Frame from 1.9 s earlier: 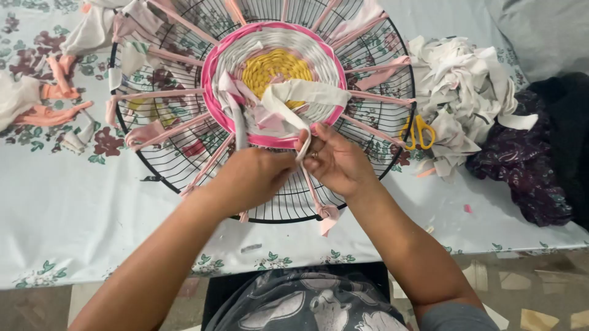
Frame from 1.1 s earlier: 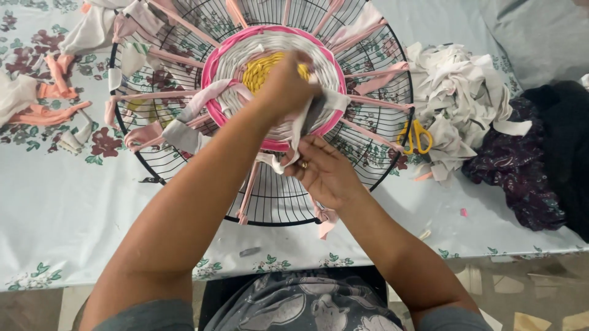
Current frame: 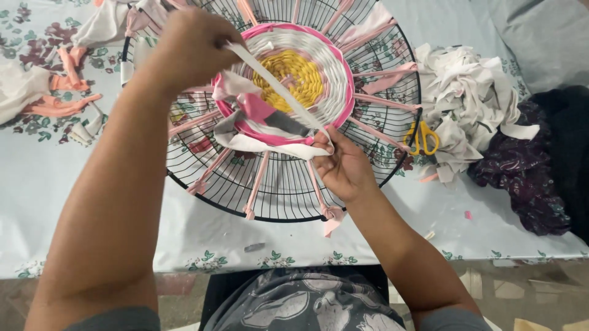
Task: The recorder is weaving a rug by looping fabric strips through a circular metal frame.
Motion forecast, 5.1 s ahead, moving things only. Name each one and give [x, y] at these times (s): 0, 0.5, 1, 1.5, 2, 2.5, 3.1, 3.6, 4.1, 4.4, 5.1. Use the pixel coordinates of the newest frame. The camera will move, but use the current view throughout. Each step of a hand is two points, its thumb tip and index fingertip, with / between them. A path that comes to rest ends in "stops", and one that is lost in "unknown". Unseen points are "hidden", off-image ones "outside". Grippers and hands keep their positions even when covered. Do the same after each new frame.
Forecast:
long white, pink and gray fabric strip: [271, 115] [262, 118] [253, 104] [266, 147] [237, 113] [237, 113] [234, 113] [236, 118] stops
left hand: [229, 55]/[237, 42] [217, 11]/outside outside [302, 120]/[305, 108] [305, 137]/[302, 129] [299, 128]/[302, 117] [309, 137]/[313, 125] [310, 136]/[308, 135] [309, 137]/[318, 129] [307, 139]/[317, 131] [306, 140]/[311, 135]
right hand: [332, 129]/[326, 135] [308, 150]/[305, 149] [310, 146]/[312, 146] [321, 127]/[320, 130] [318, 131]/[315, 131] [319, 129]/[318, 129] [320, 132]/[317, 132] [320, 137]/[317, 136] [316, 141]/[314, 139] [322, 136]/[320, 126] [366, 111]/[374, 96]

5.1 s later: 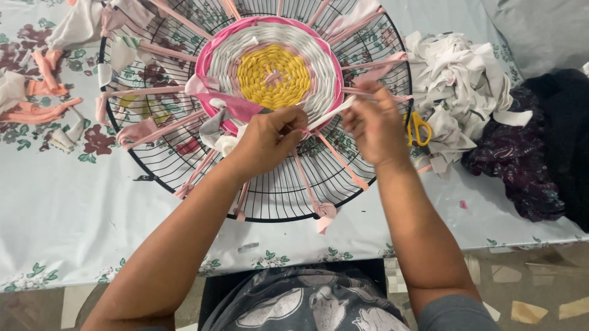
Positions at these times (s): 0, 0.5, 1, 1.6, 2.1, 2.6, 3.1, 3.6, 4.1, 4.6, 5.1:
long white, pink and gray fabric strip: [228, 112] [227, 110] [346, 100] [359, 84] [339, 92] [355, 93] [362, 84] [347, 90] [360, 87] [345, 90] [356, 81]
left hand: [299, 135]/[304, 130] [300, 133]/[300, 128] [301, 130]/[303, 126] [297, 125]/[301, 125] [303, 128]/[303, 125] [299, 126]/[306, 126] [293, 123]/[301, 121] [296, 120]/[297, 120] [298, 122]/[302, 121] [300, 124]/[304, 122] [303, 124]/[305, 121]
right hand: [359, 102]/[366, 86] [317, 138]/[310, 112] [420, 55]/[417, 50] [410, 57]/[411, 57] [322, 131]/[315, 124] [386, 73]/[383, 73] [318, 131]/[311, 120] [372, 82]/[364, 64] [399, 75]/[391, 65] [343, 105]/[336, 102] [318, 129]/[308, 106]

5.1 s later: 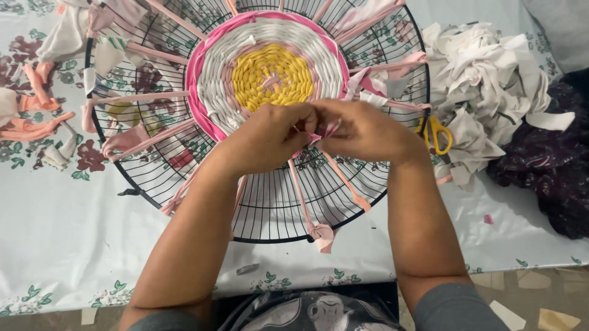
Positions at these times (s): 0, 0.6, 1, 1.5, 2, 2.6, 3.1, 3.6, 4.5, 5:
long white, pink and gray fabric strip: [364, 88] [344, 118] [361, 105] [363, 90] [365, 90] [365, 92] [367, 92] [367, 93] [364, 87] [355, 97]
left hand: [303, 139]/[306, 135] [297, 150]/[313, 116] [301, 152]/[309, 141] [311, 148]/[309, 146] [302, 152]/[302, 145] [308, 158]/[308, 152] [306, 161]/[306, 156] [295, 163]/[303, 136] [320, 153]/[323, 151] [319, 154]/[314, 153]
right hand: [321, 145]/[309, 118] [352, 120]/[345, 118] [376, 105]/[372, 104] [335, 140]/[320, 120] [330, 145]/[326, 141] [327, 156]/[323, 145] [341, 143]/[341, 140] [338, 154]/[335, 146] [349, 130]/[347, 115] [367, 95]/[359, 79]

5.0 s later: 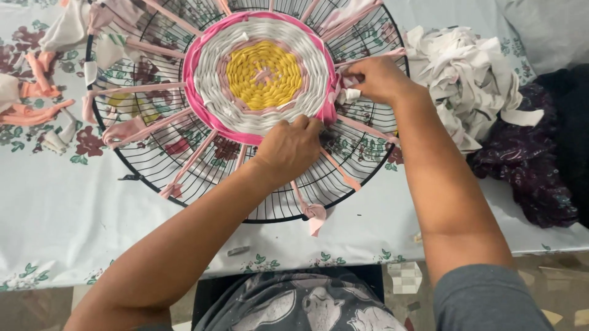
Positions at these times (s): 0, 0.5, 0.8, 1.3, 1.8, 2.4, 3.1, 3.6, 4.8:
long white, pink and gray fabric strip: [344, 92] [378, 126] [333, 145] [335, 138] [371, 65] [353, 85] [319, 142] [360, 109] [312, 155]
left hand: [308, 142]/[304, 142] [307, 139]/[303, 139] [304, 139]/[304, 141] [303, 137]/[303, 141] [304, 139]/[300, 139] [299, 141]/[297, 140] [240, 144]/[242, 151] [225, 150]/[222, 144] [278, 145]/[274, 153]
right hand: [355, 90]/[348, 75] [396, 96]/[386, 90] [334, 126]/[335, 119] [353, 118]/[349, 111] [414, 16]/[416, 6] [359, 92]/[352, 81] [333, 145]/[331, 138] [395, 91]/[398, 85] [304, 152]/[307, 152]

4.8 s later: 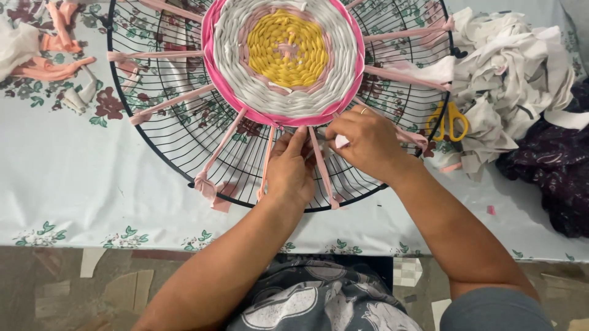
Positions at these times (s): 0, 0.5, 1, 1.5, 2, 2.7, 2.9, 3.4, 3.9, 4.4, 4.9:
long white, pink and gray fabric strip: [337, 142] [327, 136] [330, 142] [360, 119] [406, 82] [400, 120] [377, 129] [392, 103] [442, 76] [441, 90] [383, 112]
left hand: [302, 128]/[296, 136] [293, 140]/[292, 134] [306, 128]/[301, 129] [311, 125]/[305, 131] [306, 128]/[305, 129] [329, 118]/[331, 120] [332, 117]/[325, 124] [332, 118]/[334, 120] [315, 113]/[323, 117] [317, 122]/[318, 122] [316, 122]/[318, 123]
right hand: [329, 138]/[332, 138] [326, 138]/[325, 133] [328, 126]/[334, 129] [359, 129]/[354, 109] [452, 57]/[453, 38] [439, 97]/[437, 106] [377, 135]/[371, 113] [401, 95]/[399, 91] [540, 30]/[543, 44] [548, 15]/[541, 30] [407, 111]/[407, 104]

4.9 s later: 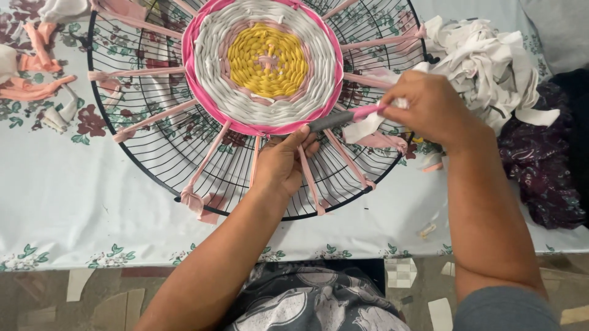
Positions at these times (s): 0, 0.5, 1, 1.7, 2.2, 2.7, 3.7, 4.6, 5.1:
long white, pink and gray fabric strip: [364, 116] [339, 130] [339, 122] [357, 123] [339, 122] [341, 121] [357, 115] [337, 111] [368, 78]
left hand: [301, 129]/[303, 130] [308, 132]/[298, 133] [319, 125]/[310, 132] [322, 128]/[314, 130] [322, 130]/[311, 132] [323, 126]/[316, 132] [325, 127]/[317, 131] [323, 126]/[315, 132] [315, 126]/[315, 126]
right hand: [387, 114]/[387, 108] [342, 136]/[342, 124] [346, 107]/[355, 116] [384, 120]/[370, 97] [348, 113]/[352, 115] [352, 113]/[350, 114] [382, 114]/[380, 107] [357, 100]/[349, 85] [395, 59]/[398, 47]

